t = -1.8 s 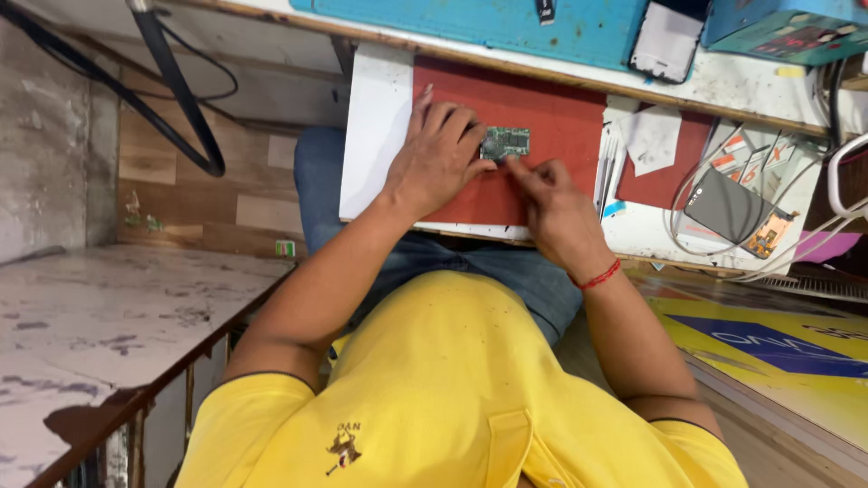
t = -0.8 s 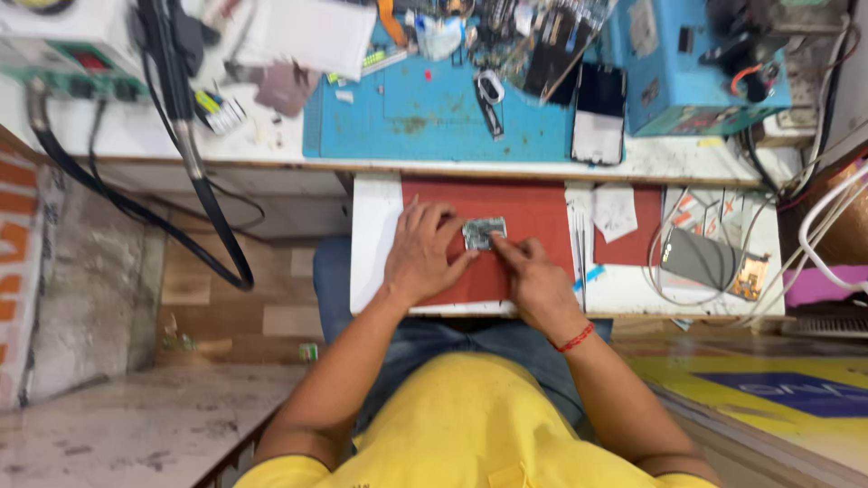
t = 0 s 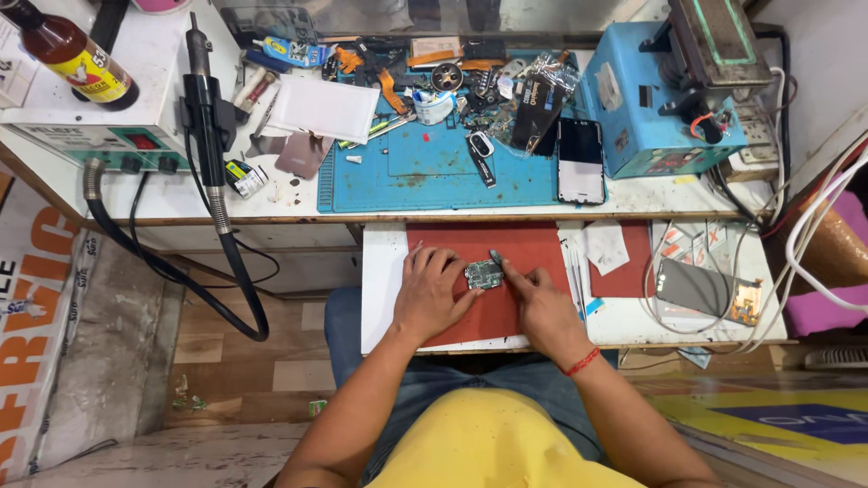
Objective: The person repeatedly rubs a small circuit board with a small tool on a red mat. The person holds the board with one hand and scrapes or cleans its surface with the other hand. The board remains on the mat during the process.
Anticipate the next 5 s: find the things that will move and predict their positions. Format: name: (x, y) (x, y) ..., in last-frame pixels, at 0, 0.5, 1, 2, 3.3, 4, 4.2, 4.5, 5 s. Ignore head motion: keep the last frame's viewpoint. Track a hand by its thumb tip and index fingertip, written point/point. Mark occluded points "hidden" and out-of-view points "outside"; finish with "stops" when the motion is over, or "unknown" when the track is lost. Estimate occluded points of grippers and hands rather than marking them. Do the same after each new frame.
small cleaning brush: (498, 260) (490, 262) (488, 268) (481, 284) (497, 258) (492, 260) (488, 279) (485, 264) (491, 279)
right hand: (521, 305)/(499, 272) (514, 303)/(496, 274) (512, 304)/(494, 273) (503, 310)/(488, 284) (523, 304)/(500, 274) (515, 308)/(499, 276) (508, 316)/(492, 282) (503, 312)/(493, 282) (517, 306)/(494, 275)

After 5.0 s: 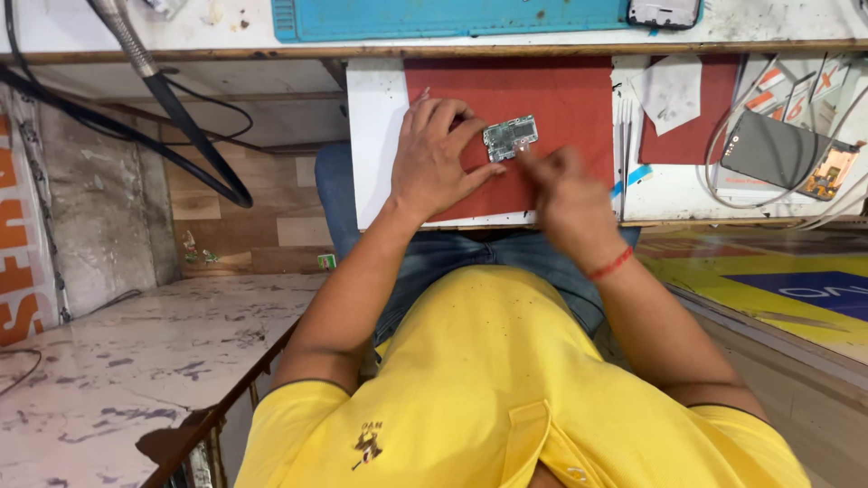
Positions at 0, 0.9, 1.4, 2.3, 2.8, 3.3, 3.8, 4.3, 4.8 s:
small green circuit board: (510, 137) (503, 136) (497, 142) (493, 142) (489, 139) (498, 137) (503, 136) (497, 132) (499, 141)
small cleaning brush: (510, 144) (496, 147) (498, 153) (512, 118) (506, 127) (507, 131) (491, 141) (502, 135) (517, 142)

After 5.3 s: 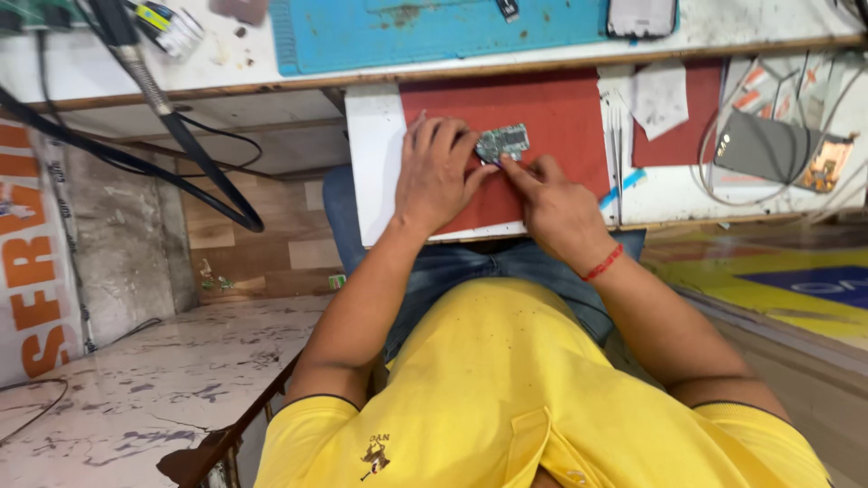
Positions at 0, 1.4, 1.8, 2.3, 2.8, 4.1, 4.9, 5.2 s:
small cleaning brush: (494, 152) (506, 133) (511, 139) (514, 137) (516, 133) (509, 171) (512, 140) (495, 168)
left hand: (496, 171)/(479, 134) (488, 182)/(468, 138) (492, 181)/(477, 145) (494, 184)/(476, 148) (492, 186)/(476, 150) stops
right hand: (541, 186)/(513, 147) (532, 182)/(512, 148) (543, 189)/(515, 153) (542, 193)/(516, 155) (543, 190)/(518, 158) (545, 195)/(525, 165) (550, 179)/(522, 152) (541, 201)/(508, 165)

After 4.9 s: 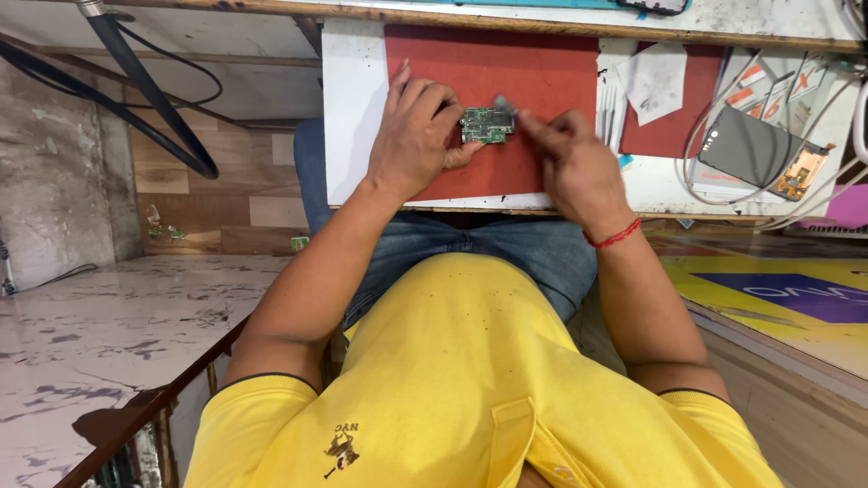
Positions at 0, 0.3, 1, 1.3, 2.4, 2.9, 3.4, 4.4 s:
small cleaning brush: (507, 108) (488, 137) (497, 94) (487, 122) (485, 111) (473, 124) (477, 118) (493, 137)
left hand: (476, 150)/(462, 114) (482, 157)/(461, 116) (469, 147)/(466, 125) (469, 159)/(473, 139) (474, 152)/(460, 110) (472, 150)/(460, 107) (467, 151)/(452, 97) (484, 163)/(471, 121)
right hand: (543, 153)/(517, 122) (533, 176)/(502, 134) (522, 150)/(500, 110) (516, 155)/(498, 117) (505, 149)/(496, 116) (489, 154)/(475, 123) (491, 152)/(480, 121) (537, 179)/(513, 142)

